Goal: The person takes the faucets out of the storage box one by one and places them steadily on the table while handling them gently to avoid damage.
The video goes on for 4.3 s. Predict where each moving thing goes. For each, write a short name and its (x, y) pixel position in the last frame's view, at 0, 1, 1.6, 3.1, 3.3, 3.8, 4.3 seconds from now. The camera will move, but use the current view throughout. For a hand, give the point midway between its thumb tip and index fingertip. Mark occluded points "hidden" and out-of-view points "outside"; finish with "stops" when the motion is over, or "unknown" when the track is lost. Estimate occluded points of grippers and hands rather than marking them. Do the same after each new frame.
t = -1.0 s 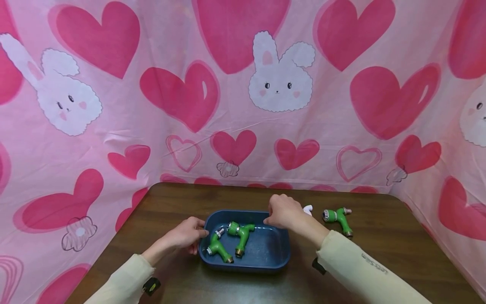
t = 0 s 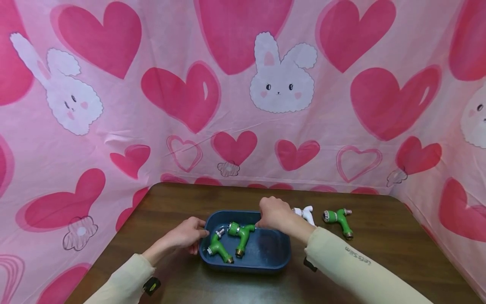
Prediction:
right hand: (258, 226) (248, 232) (242, 233) (239, 239) (240, 239) (242, 240) (244, 241)

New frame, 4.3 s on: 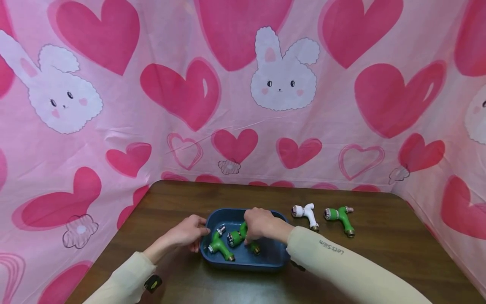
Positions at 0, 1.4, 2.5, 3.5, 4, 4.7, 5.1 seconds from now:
right hand: (245, 239) (248, 242) (247, 241) (251, 241) (254, 241) stops

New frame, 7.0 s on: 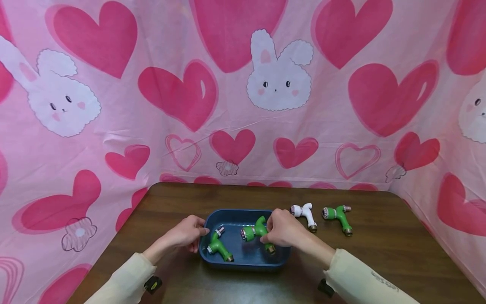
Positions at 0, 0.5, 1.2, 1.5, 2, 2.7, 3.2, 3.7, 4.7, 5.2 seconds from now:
green faucet with brass end: (260, 231) (263, 232) (270, 231) (273, 231) (277, 230) (281, 230) (286, 231) (292, 231) (306, 233) (312, 234)
right hand: (266, 244) (269, 245) (276, 244) (278, 244) (283, 244) (287, 244) (292, 244) (297, 245) (312, 247) (318, 247)

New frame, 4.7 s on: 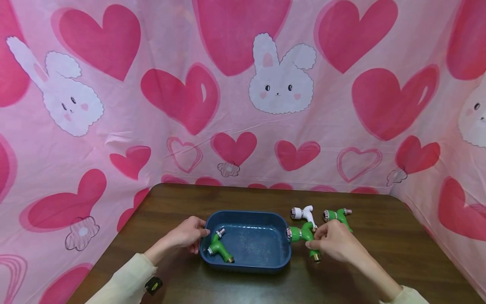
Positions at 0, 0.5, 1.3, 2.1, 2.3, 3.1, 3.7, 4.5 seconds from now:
green faucet with brass end: (307, 236) (313, 237) (315, 244) (314, 246) stops
right hand: (312, 250) (319, 250) (322, 258) (322, 260) stops

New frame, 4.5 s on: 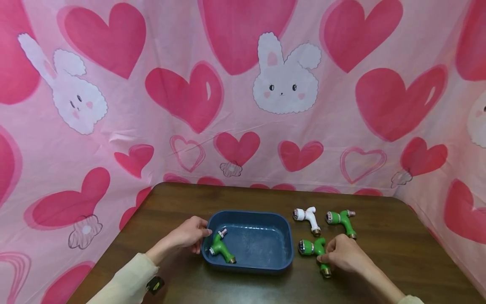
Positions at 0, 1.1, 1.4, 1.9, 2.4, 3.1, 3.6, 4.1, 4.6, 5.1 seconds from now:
right hand: (326, 265) (327, 266) (327, 266) (326, 266) (324, 264) (324, 257) (323, 248) (314, 241) (302, 235) (292, 232)

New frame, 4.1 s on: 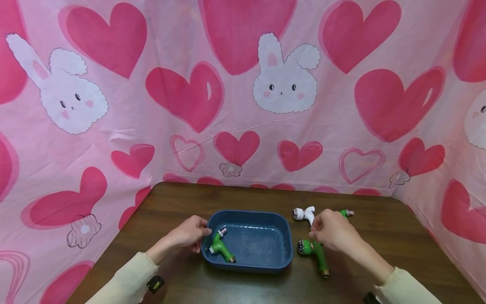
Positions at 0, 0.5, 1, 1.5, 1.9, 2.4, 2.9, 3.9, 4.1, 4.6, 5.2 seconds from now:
right hand: (314, 239) (302, 234) (292, 231) (281, 231) (275, 230) (268, 230) (261, 230) (246, 233) (243, 234) (237, 238) (231, 242)

